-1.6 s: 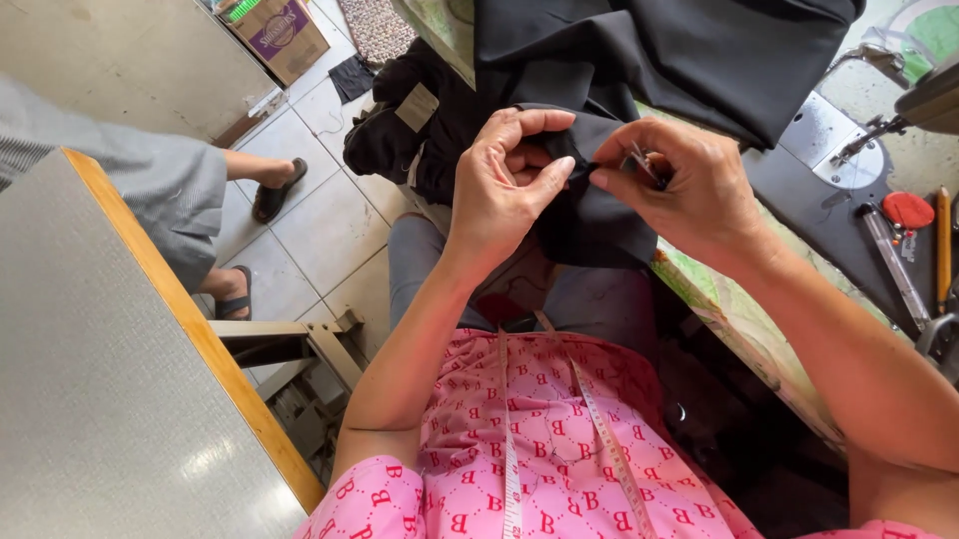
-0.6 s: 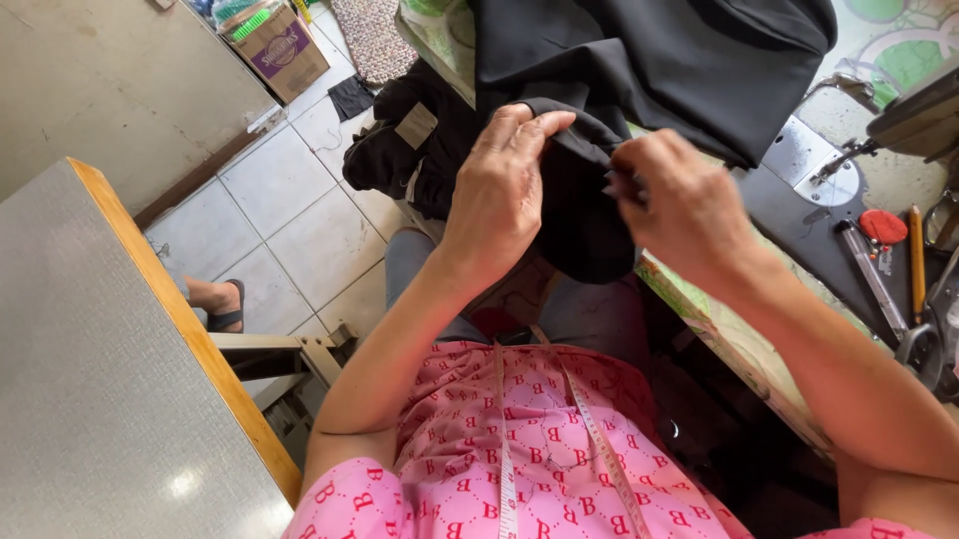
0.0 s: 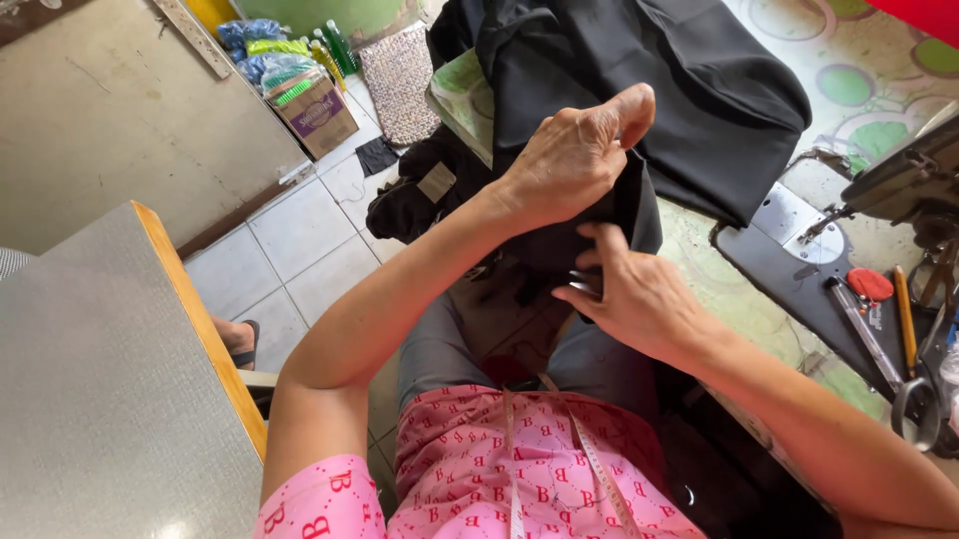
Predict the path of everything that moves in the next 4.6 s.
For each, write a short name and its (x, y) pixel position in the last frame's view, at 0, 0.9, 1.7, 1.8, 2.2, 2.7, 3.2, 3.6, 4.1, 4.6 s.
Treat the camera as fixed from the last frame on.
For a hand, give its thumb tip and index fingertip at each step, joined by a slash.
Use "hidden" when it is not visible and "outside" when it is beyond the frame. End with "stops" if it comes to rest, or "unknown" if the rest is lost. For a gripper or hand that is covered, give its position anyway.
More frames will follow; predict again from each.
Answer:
black trousers: (614, 97) (606, 81) (611, 151) (612, 153) (609, 154) (604, 163) (586, 156) (587, 154) (612, 154) (622, 156)
thread snips: (587, 281) (749, 63) (699, 157) (702, 154) (699, 150) (678, 150) (670, 164) (656, 172) (699, 173) (715, 182)
left hand: (602, 150)/(624, 146) (481, 43)/(472, 31) (510, 231)/(503, 236) (515, 242)/(513, 237) (592, 235)/(581, 210) (586, 248)/(586, 238) (564, 193)/(557, 198) (575, 202)/(569, 197) (605, 203)/(610, 190) (629, 197)/(636, 199)
right hand: (568, 291)/(587, 234) (720, 76)/(705, 56) (657, 154)/(666, 162) (659, 158)/(665, 161) (653, 158)/(659, 160) (639, 170)/(638, 162) (616, 176)/(628, 168) (615, 199)/(627, 193) (655, 186)/(670, 195) (678, 191)/(691, 178)

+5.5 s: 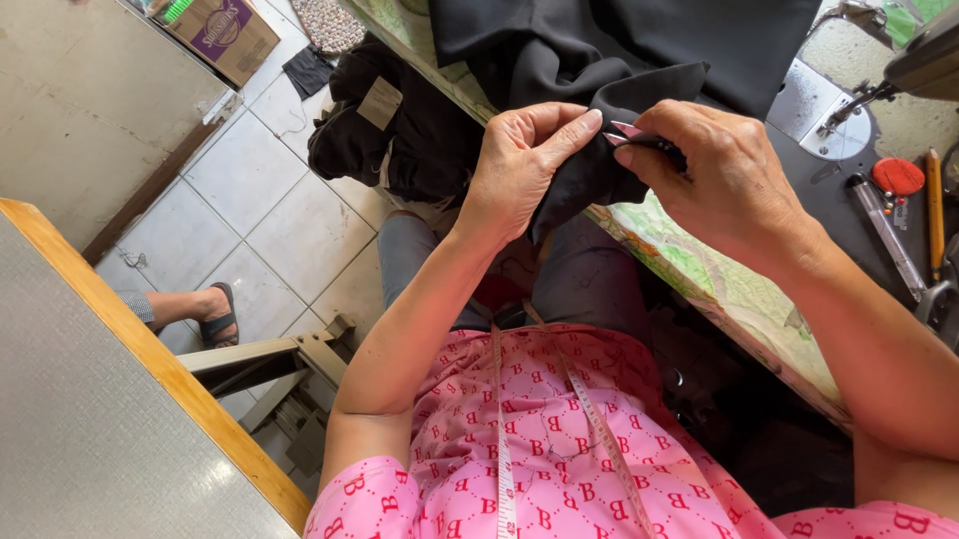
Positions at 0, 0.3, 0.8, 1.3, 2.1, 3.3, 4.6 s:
black trousers: (599, 60) (602, 58) (606, 54) (613, 49) outside outside (628, 54)
thread snips: (644, 138) (702, 94) (709, 120) (644, 161) (692, 112) (738, 130) (691, 149)
left hand: (598, 118)/(608, 125) (599, 115)/(610, 123) (614, 117)/(623, 130) (606, 101)/(608, 111) (607, 57)/(604, 68) (530, 37)/(542, 55) (633, 132)/(615, 88)
right hand: (624, 149)/(641, 144) (649, 116)/(681, 108) (629, 145)/(641, 93) (598, 166)/(618, 151) (628, 123)/(632, 118) (686, 137)/(704, 120) (633, 158)/(651, 168)

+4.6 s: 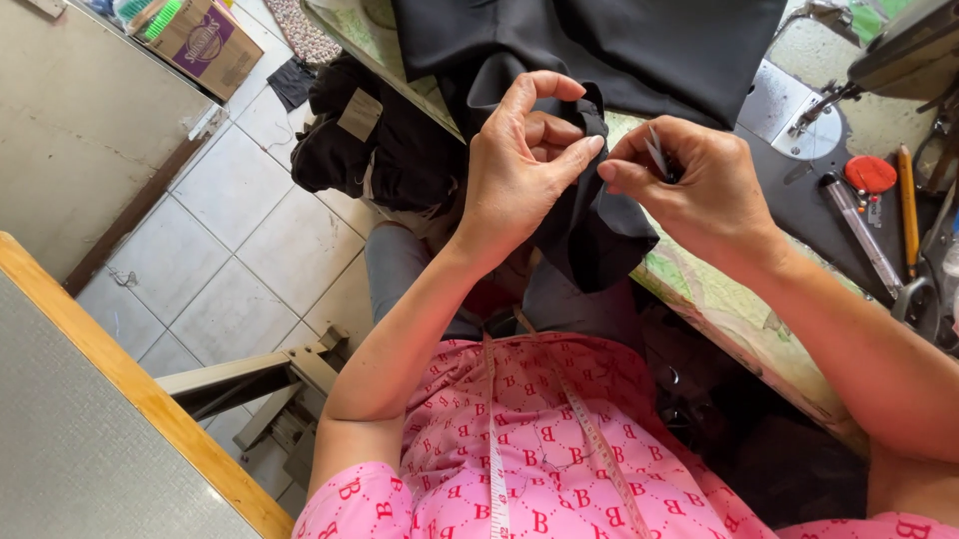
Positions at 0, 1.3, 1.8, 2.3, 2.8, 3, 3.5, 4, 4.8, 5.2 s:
black trousers: (592, 67) (572, 59) (546, 20) (576, 10) (570, 32) (566, 51) (549, 72) (545, 88) (552, 33) (554, 44)
thread snips: (661, 159) (655, 149) (656, 135) (656, 123) (687, 142) (672, 154) (604, 214) (608, 185) (603, 208) (593, 190)
left hand: (601, 144)/(580, 102) (549, 152)/(554, 97) (474, 154)/(493, 131) (533, 139)/(532, 115) (553, 166)/(562, 173) (567, 194)/(563, 211) (557, 221)/(554, 233) (550, 234)/(545, 245) (554, 245)/(546, 255) (549, 233)/(551, 233)
right hand: (604, 169)/(623, 179) (588, 144)/(594, 147) (656, 87)/(662, 82) (618, 117)/(611, 95) (620, 180)/(615, 141) (604, 164)/(605, 161) (590, 205)/(564, 200) (606, 187)/(593, 175) (575, 215)/(561, 210) (575, 190)/(574, 166)

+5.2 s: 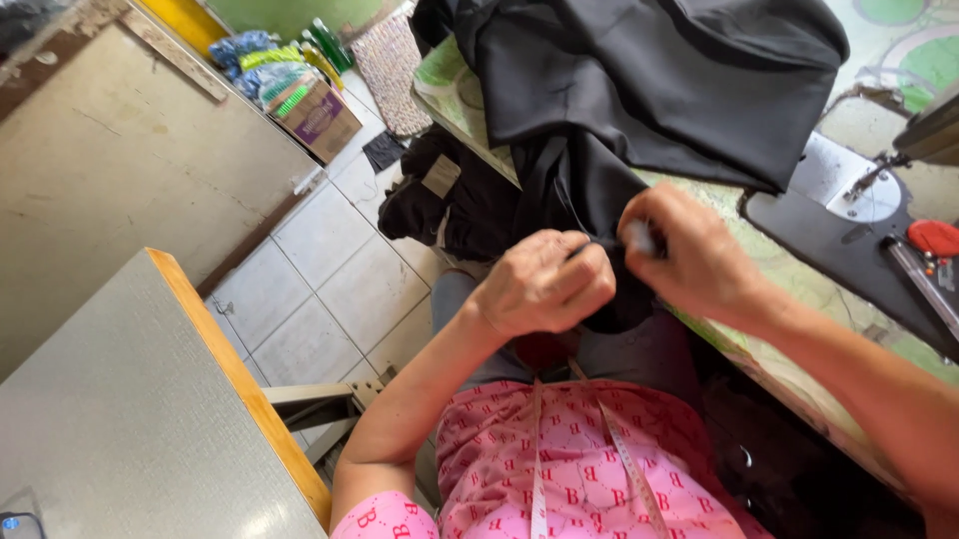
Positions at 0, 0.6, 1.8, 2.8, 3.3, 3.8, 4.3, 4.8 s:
black trousers: (614, 120) (605, 124) (607, 129) (628, 93) (626, 132) (618, 129) (611, 134) (601, 126)
thread snips: (647, 240) (660, 244) (686, 239) (635, 242) (714, 173) (657, 236) (647, 235) (644, 245)
left hand: (605, 267)/(607, 269) (612, 281)/(605, 286) (598, 251)/(599, 276) (610, 206)/(616, 200) (620, 219)/(628, 214) (614, 225)/(611, 204) (611, 240)/(611, 206) (581, 245)/(584, 235)
right hand: (631, 239)/(630, 218) (624, 253)/(619, 249) (645, 252)/(642, 244) (618, 257)/(629, 216) (666, 190)/(671, 186) (643, 219)/(628, 209) (632, 231)/(631, 218) (623, 233)/(614, 222)

